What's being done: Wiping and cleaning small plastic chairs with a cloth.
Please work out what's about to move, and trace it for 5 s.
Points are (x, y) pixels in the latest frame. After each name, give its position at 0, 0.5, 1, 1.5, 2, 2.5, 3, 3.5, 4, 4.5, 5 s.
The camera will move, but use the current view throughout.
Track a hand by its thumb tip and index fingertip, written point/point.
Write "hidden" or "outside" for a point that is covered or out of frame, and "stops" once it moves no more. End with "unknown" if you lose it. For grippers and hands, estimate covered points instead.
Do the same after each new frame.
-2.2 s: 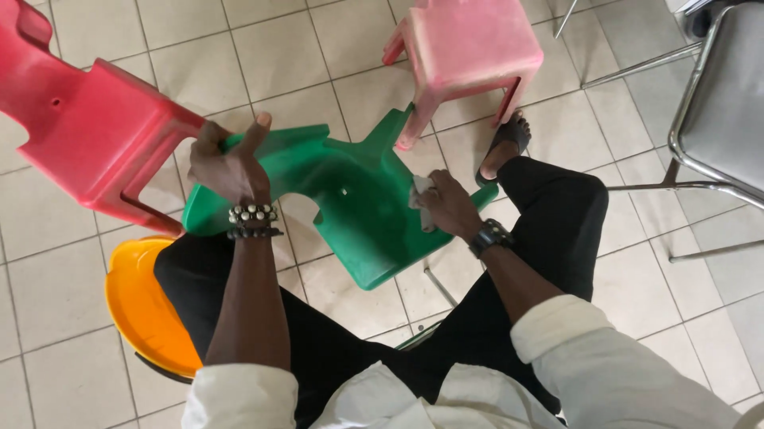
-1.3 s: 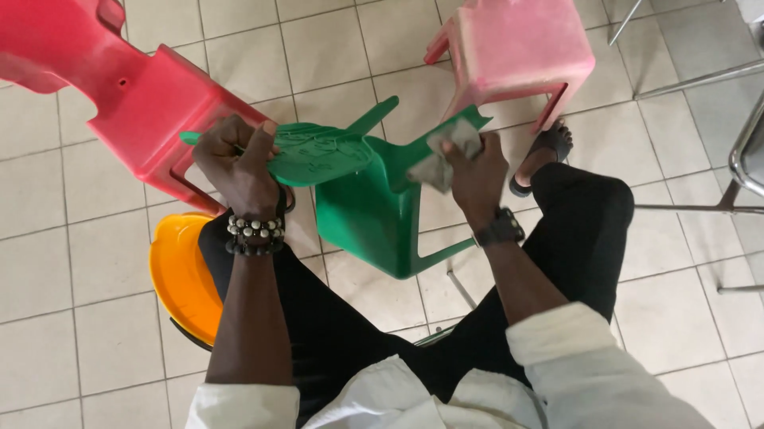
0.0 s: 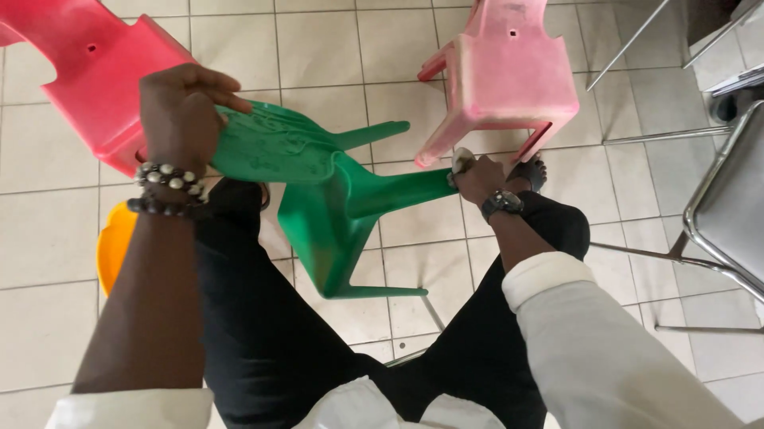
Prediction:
green plastic chair: (325, 194) (336, 187) (319, 185) (330, 177) (330, 176) (325, 162) (313, 162) (313, 157) (331, 157) (344, 167) (338, 172)
grey cleaning cloth: (461, 163) (340, 185) (442, 165) (346, 121) (336, 117) (380, 247) (434, 252) (343, 257) (417, 219) (379, 170) (354, 259)
left hand: (205, 109)/(232, 89) (226, 76)/(252, 66) (215, 97)/(231, 74) (256, 88)/(260, 80) (248, 58)/(256, 67) (218, 57)/(216, 65) (164, 64)/(183, 74) (186, 53)/(198, 67) (207, 59)/(212, 65) (222, 70)/(242, 59) (230, 73)/(244, 51)
right hand: (450, 176)/(467, 174) (334, 200)/(353, 193) (428, 171)/(446, 160) (357, 127)/(355, 124) (354, 112)/(353, 105) (377, 244)/(380, 238) (439, 239)/(442, 241) (364, 251)/(360, 245) (435, 226)/(435, 215) (377, 175)/(385, 158) (369, 245)/(367, 235)

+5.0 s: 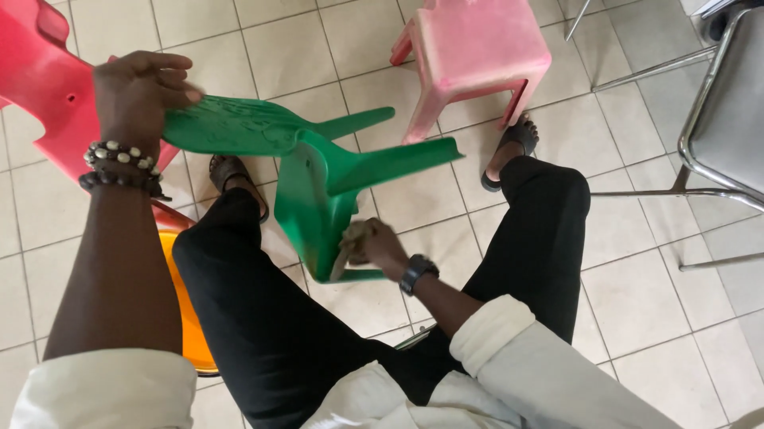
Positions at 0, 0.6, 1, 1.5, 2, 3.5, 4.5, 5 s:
green plastic chair: (304, 167) (306, 168) (313, 169) (311, 185) (314, 200) (309, 208) (326, 196) (316, 203)
grey cleaning cloth: (346, 250) (378, 191) (393, 197) (501, 124) (349, 175) (286, 134) (297, 142) (343, 97)
left hand: (177, 90)/(186, 67) (200, 132)/(204, 77) (178, 125)/(131, 70) (209, 161)/(189, 131) (217, 132)/(237, 129) (237, 120)/(271, 139) (266, 142)/(275, 123) (274, 149)/(278, 121)
right hand: (358, 234)/(356, 225) (396, 184)/(388, 162) (417, 181)/(416, 172) (491, 136)/(494, 115) (350, 196)/(348, 182) (305, 153)/(294, 116) (301, 165)/(298, 131) (349, 97)/(355, 90)

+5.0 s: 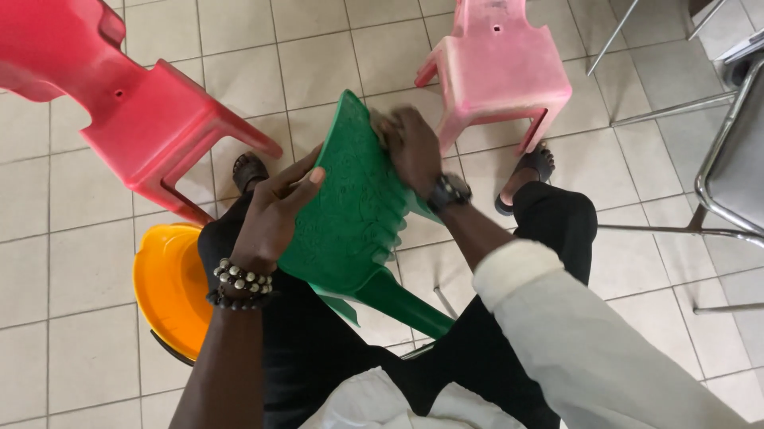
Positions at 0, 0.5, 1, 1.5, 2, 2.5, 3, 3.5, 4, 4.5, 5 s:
green plastic chair: (352, 226) (347, 228) (347, 224) (350, 209) (337, 199) (340, 196) (333, 200) (331, 192) (328, 189) (334, 194) (348, 194)
grey cleaning cloth: (382, 125) (378, 138) (407, 199) (405, 210) (406, 171) (381, 194) (367, 224) (386, 185) (377, 212) (371, 227) (370, 175)
left hand: (319, 174)/(323, 147) (316, 160)/(319, 138) (295, 154)/(299, 133) (297, 126)/(298, 108) (270, 123)/(271, 106) (278, 121)/(276, 109) (258, 132)/(253, 121) (259, 125)/(254, 114) (254, 122)/(249, 113) (264, 125)/(260, 119) (300, 110)/(296, 102)
right hand: (388, 126)/(394, 119) (376, 130)/(378, 124) (404, 190)/(401, 187) (402, 210)/(398, 210) (411, 184)/(408, 176) (381, 208)/(382, 193) (365, 235)/(358, 230) (399, 192)/(394, 191) (379, 215)/(379, 227) (371, 219)/(363, 229) (367, 184)/(374, 197)

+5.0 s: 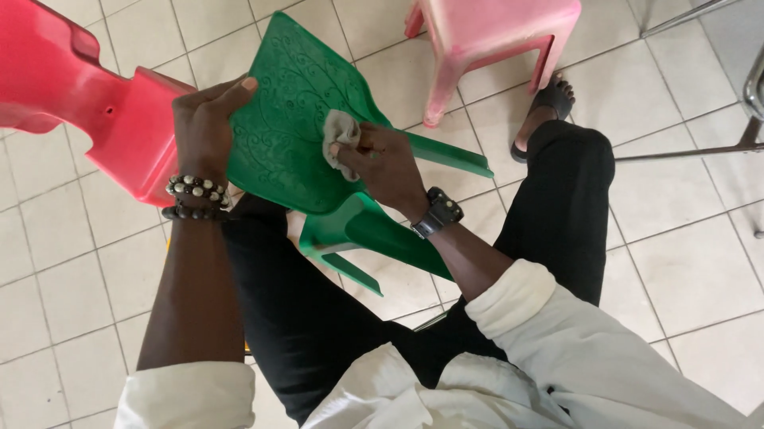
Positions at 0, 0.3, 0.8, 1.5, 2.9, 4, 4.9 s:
grey cleaning cloth: (341, 141) (330, 175) (307, 206) (345, 163) (366, 201) (390, 153) (435, 160)
left hand: (248, 84)/(245, 75) (230, 85)/(229, 78) (244, 91)/(248, 87) (234, 81)/(242, 86) (216, 105)/(219, 101) (244, 108)/(239, 100) (228, 123)/(223, 115)
right hand: (338, 151)/(352, 163) (339, 195)/(340, 168) (324, 216)/(300, 196) (353, 176)/(351, 156) (366, 196)/(369, 206) (395, 144)/(390, 139) (443, 154)/(440, 154)

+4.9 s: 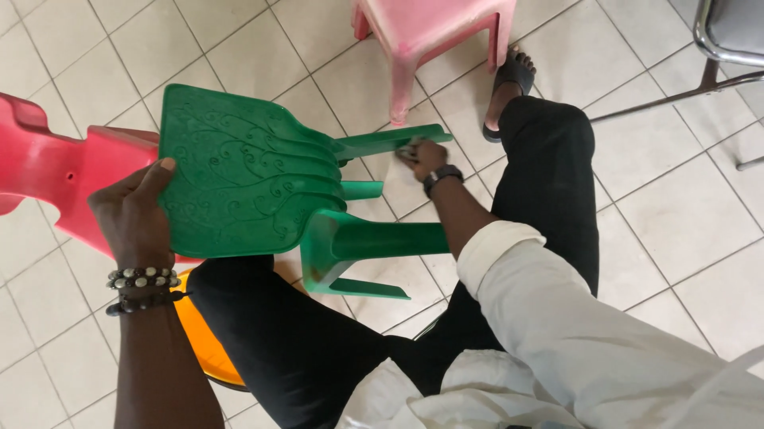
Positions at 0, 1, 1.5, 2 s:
green plastic chair: (275, 197) (272, 207) (285, 203) (296, 201)
grey cleaning cloth: (408, 151) (361, 146) (380, 169) (368, 165)
left hand: (167, 166)/(163, 157) (163, 179)/(157, 169) (197, 176)/(191, 167) (212, 167)/(204, 159)
right hand: (415, 144)/(412, 144) (397, 112)/(387, 112) (382, 165)/(396, 170) (369, 157)/(369, 159)

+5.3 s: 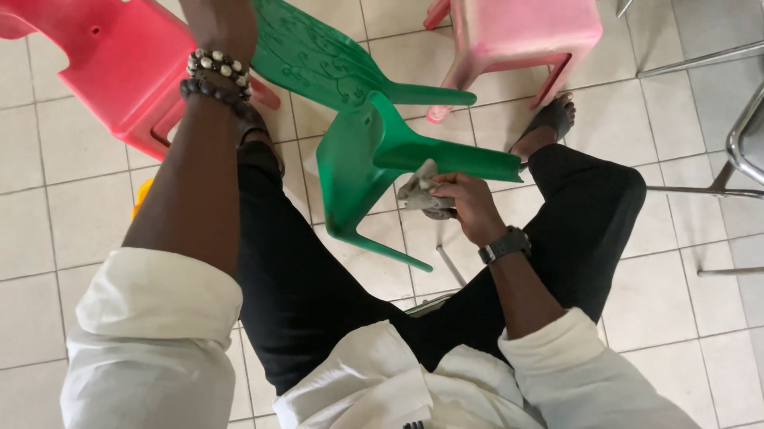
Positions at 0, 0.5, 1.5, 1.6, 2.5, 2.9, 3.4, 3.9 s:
green plastic chair: hidden (354, 133) (363, 177) (355, 157) (404, 135) (391, 133) (380, 143) (380, 144)
grey cleaning cloth: (423, 191) (441, 195) (433, 222) (425, 219) (416, 209) (434, 197) (403, 154) (476, 124)
right hand: (436, 187)/(435, 181) (447, 170)/(443, 159) (436, 196)/(435, 199) (430, 190)/(435, 197) (424, 186)/(430, 191) (436, 169)/(435, 168) (395, 165)/(397, 149) (468, 122)/(477, 117)

